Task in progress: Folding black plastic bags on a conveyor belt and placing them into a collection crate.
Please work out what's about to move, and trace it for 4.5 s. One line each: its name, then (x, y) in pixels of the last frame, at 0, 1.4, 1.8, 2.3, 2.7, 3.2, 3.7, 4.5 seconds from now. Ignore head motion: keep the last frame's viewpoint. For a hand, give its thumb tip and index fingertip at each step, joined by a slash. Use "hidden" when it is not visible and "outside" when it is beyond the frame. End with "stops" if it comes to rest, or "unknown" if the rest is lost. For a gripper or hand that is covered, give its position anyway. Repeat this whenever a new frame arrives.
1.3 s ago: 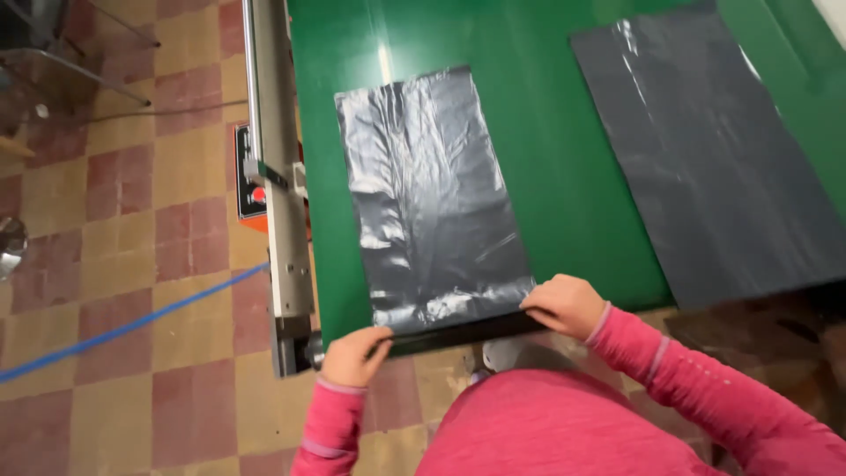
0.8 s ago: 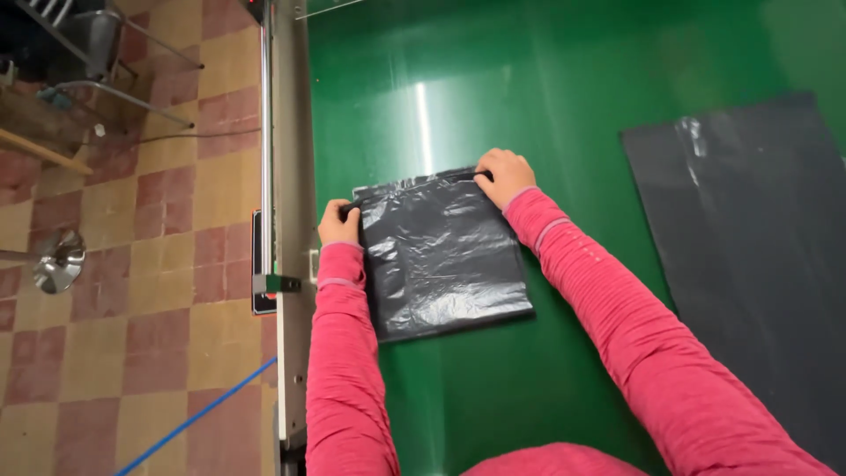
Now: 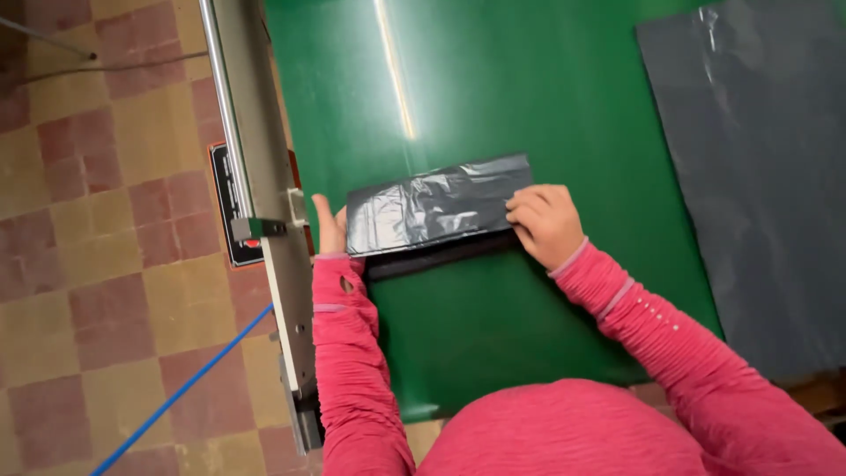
black plastic bag: (439, 212) (465, 210) (422, 212) stops
black plastic bag: (760, 178) (760, 178) (754, 142) (701, 107) (686, 112) (695, 141) (736, 150) (743, 175)
left hand: (319, 196)/(370, 192) (530, 250)/(503, 227) (716, 310)/(737, 294) (616, 72)/(603, 68) (628, 57)/(606, 47) (568, 140)/(596, 133) (669, 222)/(663, 214) (727, 148)/(705, 133)
right hand: (515, 218)/(514, 215) (602, 315)/(595, 287) outside (789, 24)/(790, 11) (710, 33)/(716, 9) (791, 152)/(791, 145) (699, 230)/(687, 200) (758, 194)/(745, 179)

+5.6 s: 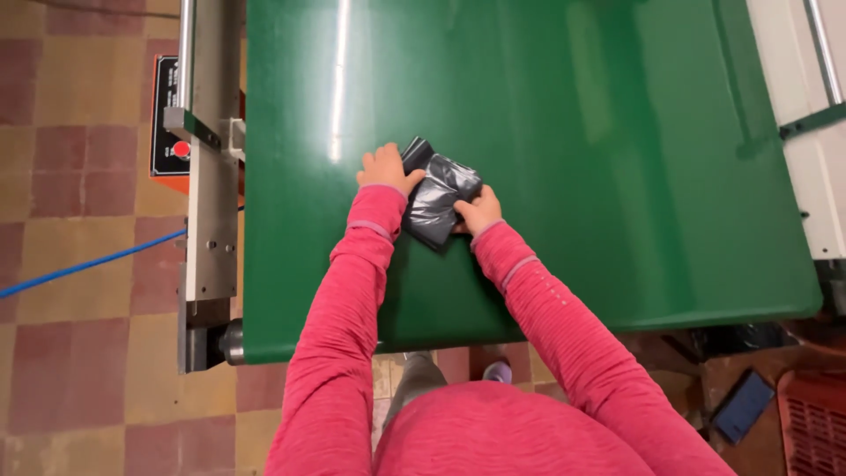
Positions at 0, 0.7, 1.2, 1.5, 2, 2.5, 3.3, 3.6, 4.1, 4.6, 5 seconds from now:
black plastic bag: (439, 196) (767, 385) outside outside hidden hidden hidden hidden hidden hidden hidden
black plastic bag: hidden hidden hidden hidden hidden (480, 47) (480, 47) (356, 228) (336, 259) (339, 226) (346, 199)
left hand: (422, 174)/(395, 151) (820, 435)/outside (649, 430)/(669, 412) (628, 429)/(644, 407) (568, 411)/(573, 391) (467, 402)/(458, 382) (369, 363)/(362, 321) (299, 385)/(306, 369) (229, 213)/(223, 206) (250, 173)/(224, 152) (212, 159)/(278, 162)
right hand: (456, 203)/(465, 187) (817, 447)/(833, 432) outside outside (682, 411)/(690, 396) (537, 379)/(551, 345) (458, 359)/(461, 312) (450, 370)/(442, 348) (408, 206)/(414, 195) (376, 139)/(374, 124) (413, 222)/(406, 218)

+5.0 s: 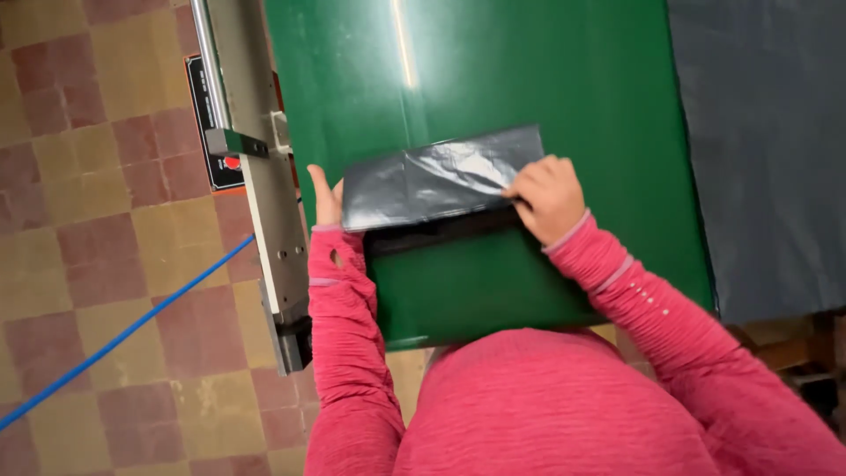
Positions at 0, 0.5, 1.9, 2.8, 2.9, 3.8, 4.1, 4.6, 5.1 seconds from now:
black plastic bag: (443, 182) (460, 191) (413, 195) (413, 195) (413, 195) (413, 195) (413, 195) (413, 195) hidden
black plastic bag: (767, 152) (767, 152) (763, 67) (709, 50) (732, 54) (754, 113) (712, 134) (735, 161) (470, 180)
left hand: (314, 168)/(366, 158) (411, 259)/(407, 249) (688, 247)/(694, 236) (662, 64)/(642, 42) (634, 73)/(640, 63) (675, 194)/(663, 188) (672, 98)/(649, 132) (676, 168)/(664, 165) (453, 163)/(425, 153)
right hand: (516, 195)/(511, 192) (486, 253)/(468, 233) (825, 235)/(821, 218) outside outside (677, 208)/(671, 180) (709, 184)/(696, 180) (708, 187)/(717, 160) (498, 182)/(499, 160)

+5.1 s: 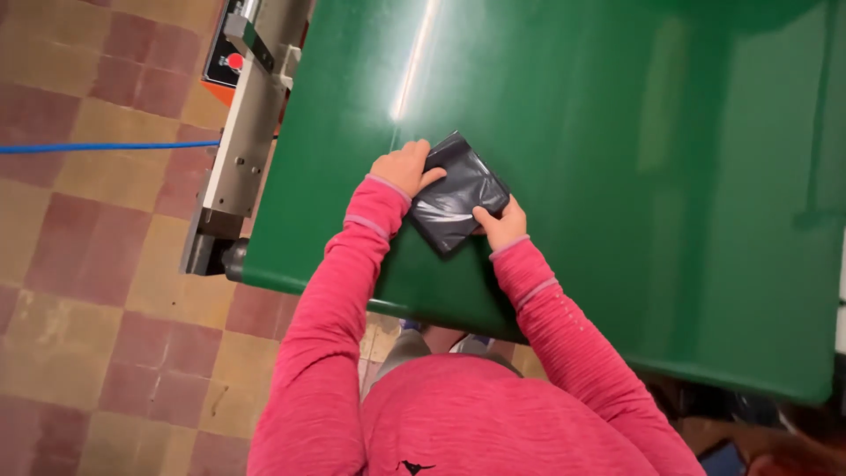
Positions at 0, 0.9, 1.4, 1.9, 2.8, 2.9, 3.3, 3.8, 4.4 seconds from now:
black plastic bag: (453, 193) outside outside hidden hidden hidden hidden hidden hidden
left hand: (443, 171)/(421, 151) outside outside outside (465, 419)/(467, 397) (477, 416)/(481, 389) (506, 408)/(520, 378) (568, 382)/(598, 363) (616, 387)/(626, 340)
right hand: (476, 208)/(484, 189) outside outside outside (581, 383)/(594, 362) (592, 380)/(606, 359) (594, 379)/(605, 364) (685, 385)/(714, 388) (696, 346)/(719, 354)

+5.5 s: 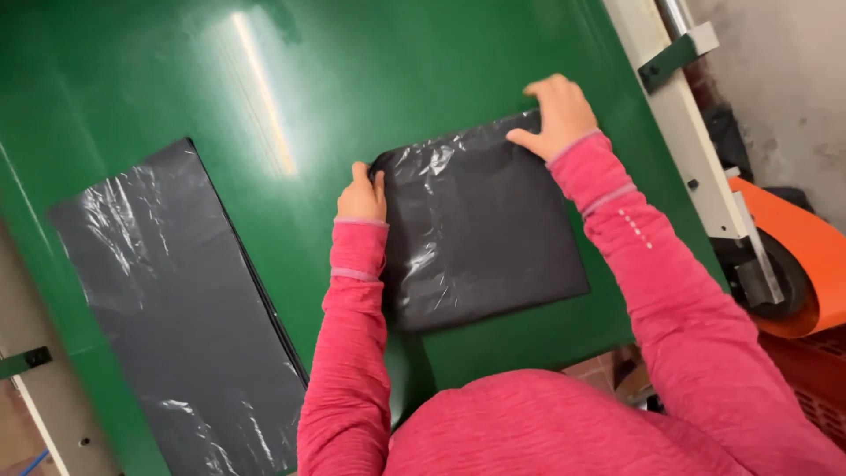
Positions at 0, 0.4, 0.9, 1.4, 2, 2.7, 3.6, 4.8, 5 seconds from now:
black plastic bag: (478, 225) (480, 241) (528, 313) (525, 281) (505, 304) (545, 354) stops
black plastic bag: (185, 317) (185, 317) (185, 317) (185, 317) (185, 317) (217, 347) (241, 397) (242, 362) (236, 369)
left hand: (381, 172)/(366, 171) (405, 221)/(423, 207) (410, 274)/(386, 245) (458, 286)/(430, 234) (447, 263)/(459, 281) outside outside (67, 422)/(141, 373) (109, 469)/(72, 445)
right hand: (513, 130)/(531, 106) (508, 146)/(503, 128) (574, 280)/(569, 269) (527, 243)/(550, 203) (513, 322)/(501, 313) outside outside (238, 427)/(219, 435) (253, 431)/(237, 436)

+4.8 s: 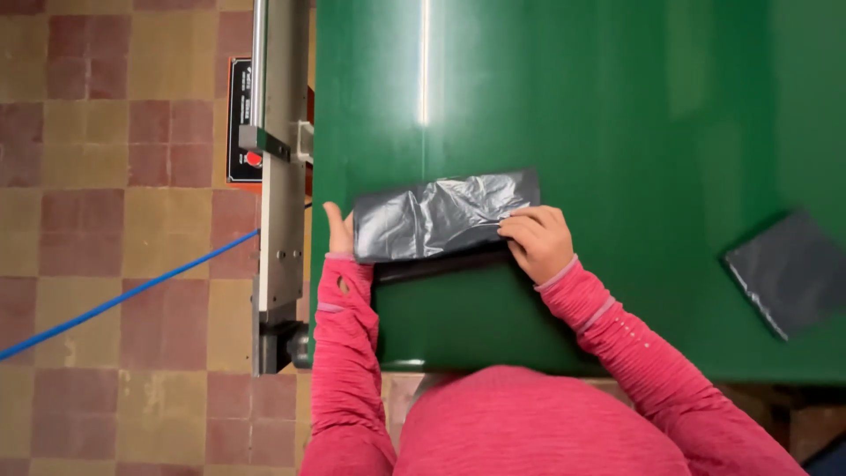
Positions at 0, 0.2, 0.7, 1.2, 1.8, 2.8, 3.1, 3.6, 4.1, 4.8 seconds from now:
black plastic bag: (446, 221) (447, 223) (493, 229) (487, 219) (742, 187) outside outside hidden hidden hidden
black plastic bag: hidden hidden hidden hidden hidden hidden hidden outside outside (730, 235)
left hand: (331, 204)/(379, 193) (373, 244)/(346, 217) (464, 254)/(467, 253) (471, 206)/(454, 201) (749, 152)/(724, 151) outside (718, 306)/(725, 285) (715, 344)/(732, 318) (704, 377)/(740, 331) (667, 185)/(653, 177)
right hand: (510, 235)/(504, 230) (509, 248)/(503, 244) (478, 297)/(464, 281) (502, 239)/(496, 233) (799, 199)/outside outside outside outside (760, 376)/(824, 334) outside

